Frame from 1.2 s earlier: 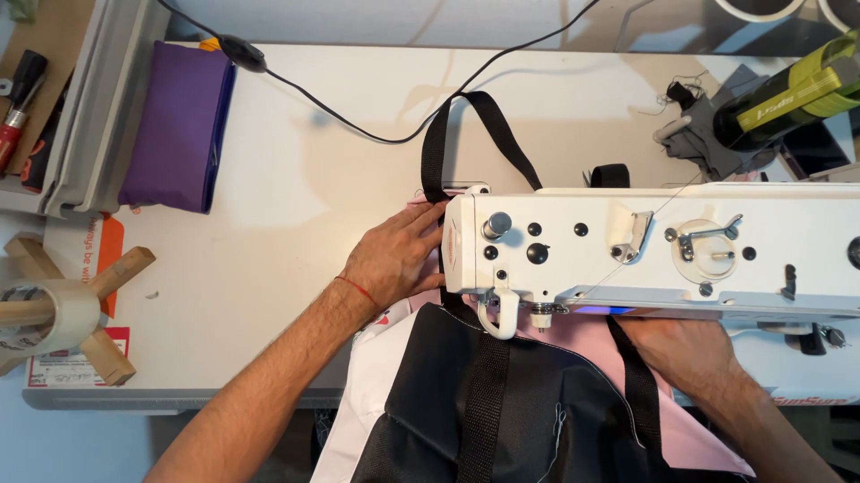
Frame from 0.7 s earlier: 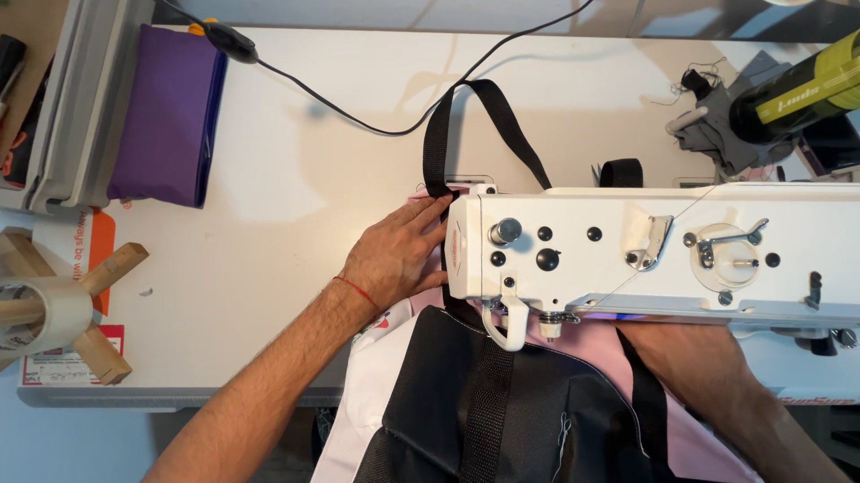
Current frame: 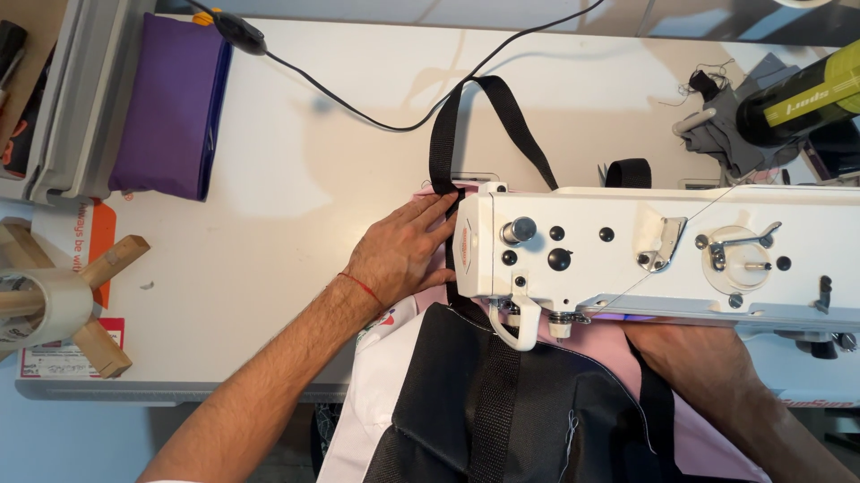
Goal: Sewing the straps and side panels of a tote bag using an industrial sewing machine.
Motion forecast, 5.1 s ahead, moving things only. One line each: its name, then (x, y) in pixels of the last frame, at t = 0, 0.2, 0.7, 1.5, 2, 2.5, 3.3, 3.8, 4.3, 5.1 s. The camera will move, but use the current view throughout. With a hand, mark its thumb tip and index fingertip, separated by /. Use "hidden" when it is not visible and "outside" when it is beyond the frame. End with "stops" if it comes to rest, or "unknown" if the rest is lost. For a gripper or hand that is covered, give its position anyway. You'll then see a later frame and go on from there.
pink, white and black tote bag with black straps: (520, 362) (519, 363) (522, 362) (524, 362) (524, 362) (524, 356) (502, 389) (519, 405) (517, 377) (514, 364)
right hand: (650, 333)/(648, 329) (646, 332)/(633, 316) (651, 334)/(638, 320) (646, 332)/(621, 305) (647, 345)/(611, 313) (590, 305)/(582, 300) outside/(504, 422) outside/(388, 436) (592, 426)/(532, 372) (498, 328)/(472, 310)

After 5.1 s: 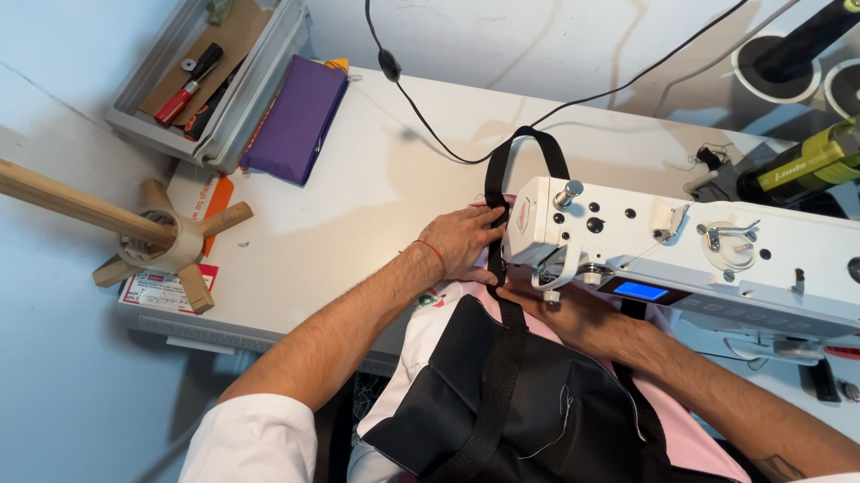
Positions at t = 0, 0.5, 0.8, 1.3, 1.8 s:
right hand: (522, 307)/(501, 295) (554, 303)/(511, 286) (536, 311)/(508, 286) (528, 316)/(507, 286) (537, 322)/(517, 277)

